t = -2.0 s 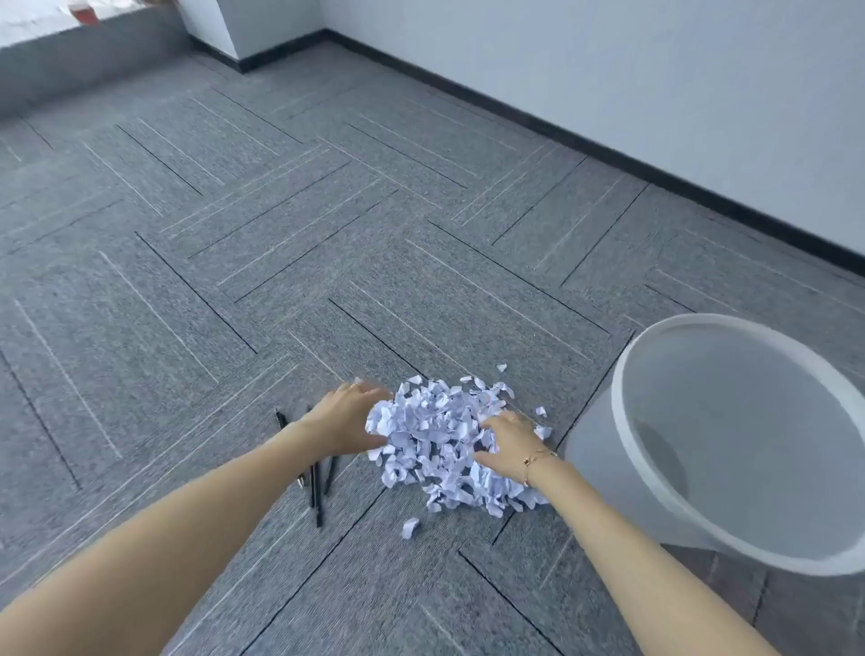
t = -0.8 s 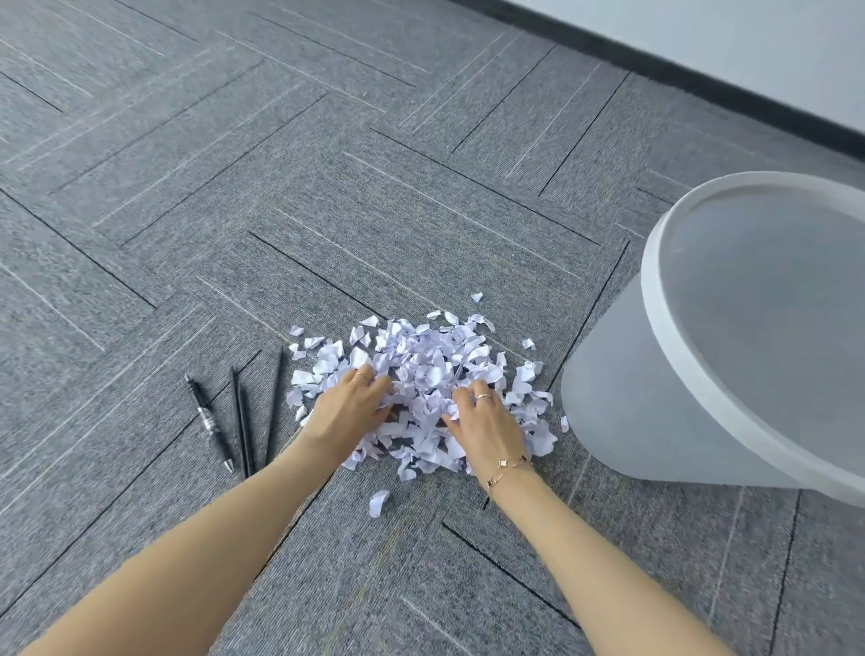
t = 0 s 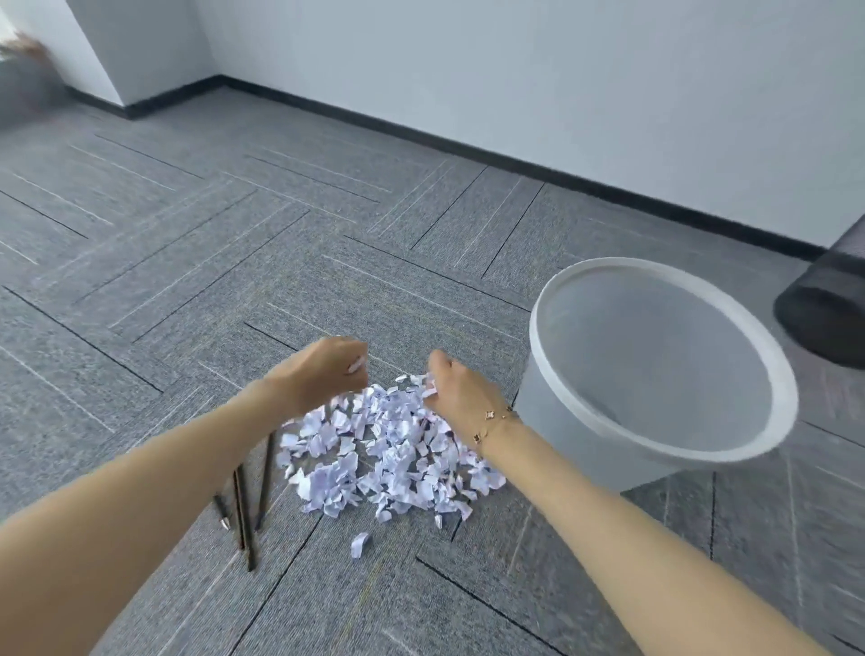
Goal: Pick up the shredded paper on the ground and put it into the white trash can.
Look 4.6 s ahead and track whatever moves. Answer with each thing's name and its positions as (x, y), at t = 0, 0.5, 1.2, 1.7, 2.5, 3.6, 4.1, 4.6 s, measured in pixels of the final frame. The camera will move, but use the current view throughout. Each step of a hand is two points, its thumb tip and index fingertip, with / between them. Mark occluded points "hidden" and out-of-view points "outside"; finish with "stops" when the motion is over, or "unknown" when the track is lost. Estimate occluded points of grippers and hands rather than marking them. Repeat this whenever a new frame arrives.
shredded white paper: (399, 385) (617, 281) (587, 403) (410, 456) (410, 456) (395, 445) stops
left hand: (358, 371)/(353, 377) (555, 256)/(550, 251) (611, 331)/(605, 332) (612, 335)/(616, 336) (400, 352)/(408, 303) (388, 510)/(357, 443) (390, 458)/(367, 394) (387, 461)/(384, 422)
right hand: (424, 393)/(431, 373) (650, 277)/(659, 273) (649, 344)/(655, 347) (652, 347)/(653, 360) (479, 321)/(468, 283) (428, 476)/(462, 429) (404, 435)/(427, 389) (401, 439)/(407, 414)

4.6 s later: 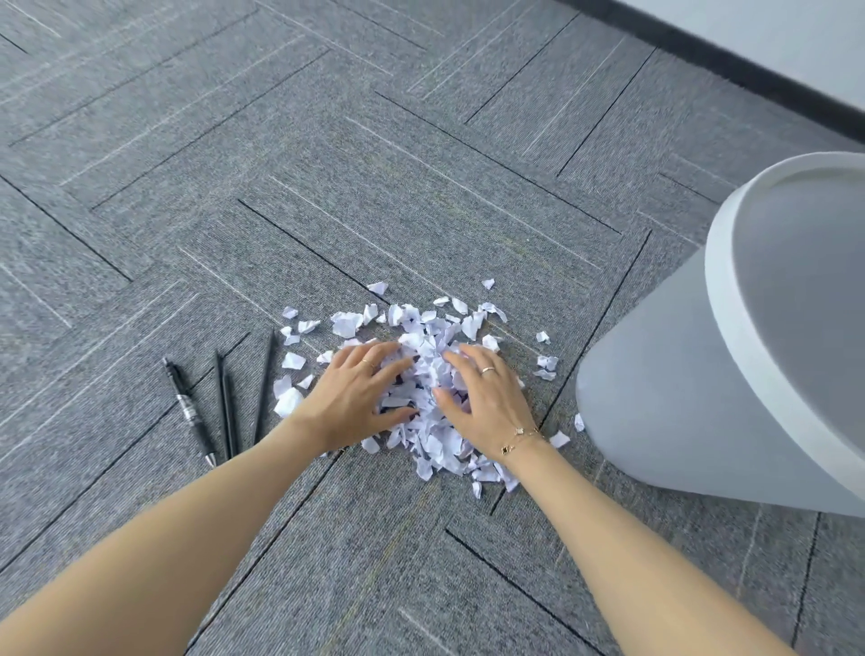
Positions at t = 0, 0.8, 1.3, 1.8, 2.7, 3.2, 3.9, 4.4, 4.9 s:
shredded white paper: (426, 385) (412, 386) (416, 394) (417, 388) (769, 164) (851, 248) (680, 383) (433, 402) (433, 402)
left hand: (417, 410)/(416, 357) (394, 410)/(390, 375) (391, 412)/(378, 406) (380, 404)/(370, 415) (732, 77)/(752, 77) outside outside/(860, 294) (835, 327)/outside (684, 116)/(729, 117)
right hand: (437, 384)/(446, 349) (415, 406)/(427, 384) (426, 443)/(441, 419) (430, 415)/(438, 393) outside outside outside outside outside

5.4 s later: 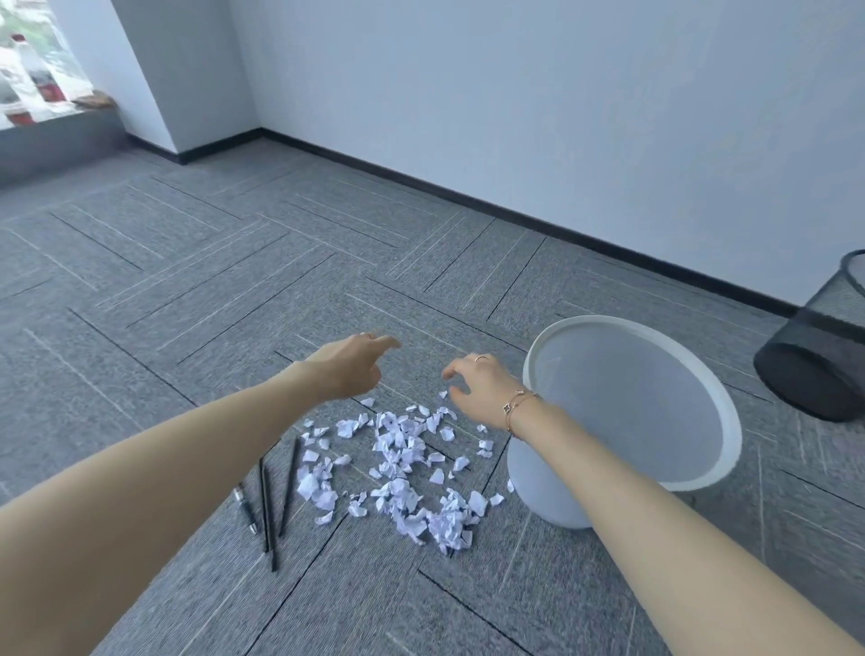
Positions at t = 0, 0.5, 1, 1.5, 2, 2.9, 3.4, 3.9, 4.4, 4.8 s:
shredded white paper: (403, 473) (403, 473) (402, 478) (402, 482) (400, 481) (404, 487) (407, 493) (404, 492) (398, 498) (395, 497)
left hand: (372, 364)/(401, 340) (342, 434)/(351, 412) (367, 423)/(366, 397) (364, 434)/(367, 419) (367, 483)/(379, 455) (375, 470)/(370, 441) (374, 412)/(368, 389) (399, 450)/(408, 430) (382, 479)/(390, 446) (358, 490)/(345, 457)
right hand: (453, 383)/(444, 372) (447, 458)/(447, 439) (433, 414)/(437, 390) (430, 429)/(427, 404) (419, 490)/(416, 461) (438, 482)/(442, 457) (467, 431)/(480, 411) (415, 475)/(412, 449) (419, 506)/(416, 476) (442, 501)/(468, 475)

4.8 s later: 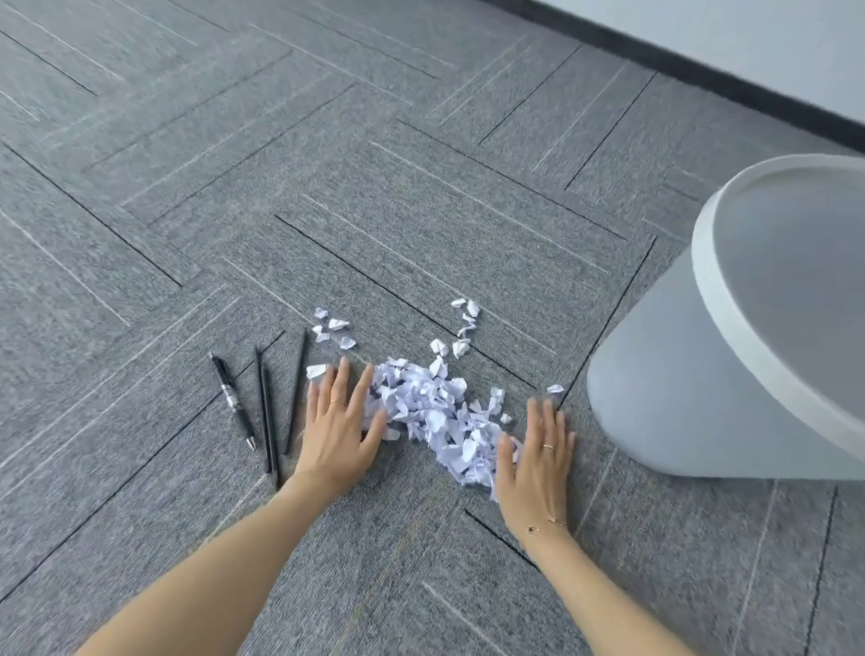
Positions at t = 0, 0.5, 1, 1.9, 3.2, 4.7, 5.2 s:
shredded white paper: (435, 417) (430, 407) (429, 414) (426, 346) (765, 298) (430, 411) (430, 411)
left hand: (387, 406)/(370, 362) (427, 393)/(429, 362) (414, 394)/(410, 390) (393, 360)/(386, 371) outside/(853, 263) (478, 208)/(500, 203) (326, 324)/(348, 294)
right hand: (504, 432)/(536, 397) (434, 399)/(451, 363) (432, 394)/(444, 383) (461, 340)/(473, 346) outside (664, 185)/(624, 168) (477, 311)/(461, 307)

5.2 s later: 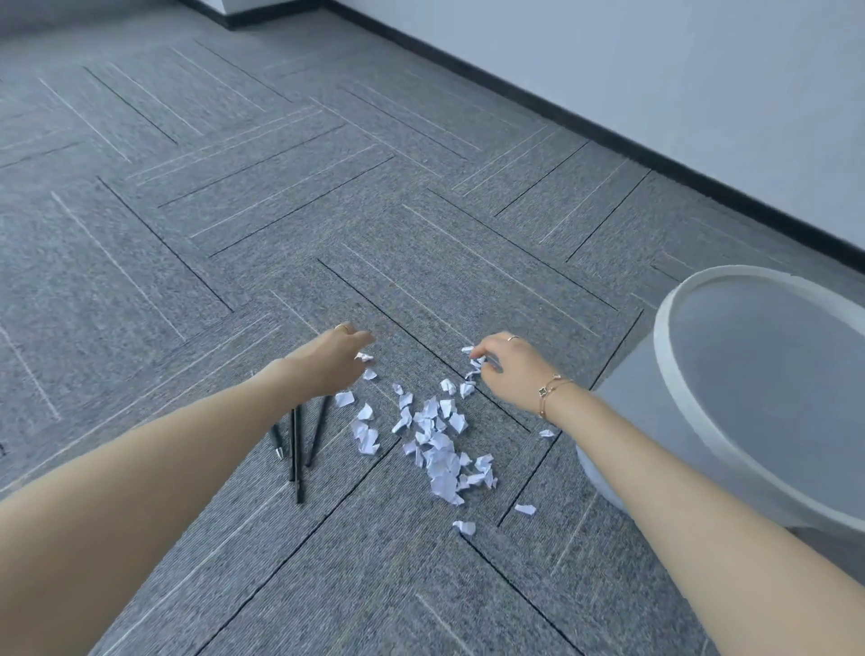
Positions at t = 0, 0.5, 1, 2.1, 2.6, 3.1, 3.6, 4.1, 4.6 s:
shredded white paper: (435, 440) (435, 440) (434, 441) (441, 456) (444, 459) (437, 459) (441, 458) (436, 441) (430, 450)
left hand: (360, 357)/(379, 334) (350, 366)/(372, 345) (374, 396)/(373, 361) (433, 392)/(455, 364) (422, 428)/(432, 404) (386, 480)/(383, 416) (412, 452)/(402, 406) (417, 426)/(423, 391) (425, 472)/(421, 416)
right hand: (486, 359)/(472, 354) (467, 373)/(463, 355) (459, 394)/(460, 363) (468, 462)/(468, 431) (487, 489)/(485, 451) (453, 516)/(504, 462) (453, 488)/(487, 441) (462, 428)/(464, 398) (448, 447)/(447, 426)

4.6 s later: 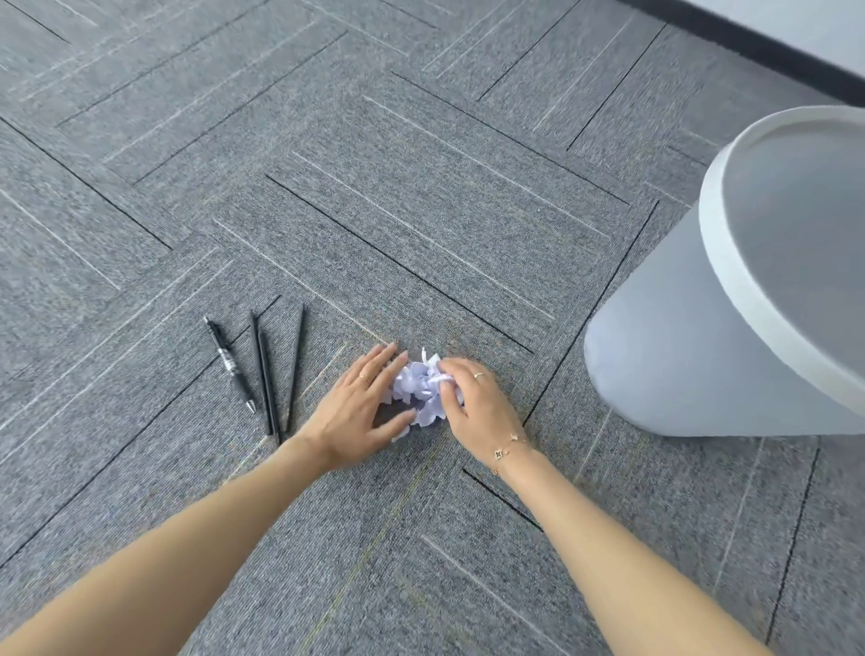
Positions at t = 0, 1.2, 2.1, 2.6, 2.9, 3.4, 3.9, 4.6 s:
shredded white paper: (422, 385) (425, 371) (444, 252) (809, 107) (861, 223) (784, 345) stops
left hand: (418, 410)/(408, 349) (420, 374)/(410, 368) (410, 259)/(394, 259) (792, 105)/(788, 90) (842, 228)/(809, 227) outside/(860, 222) (840, 259)/(840, 238) outside
right hand: (442, 381)/(439, 357) (425, 372)/(442, 373) (481, 233)/(494, 255) outside outside outside outside outside

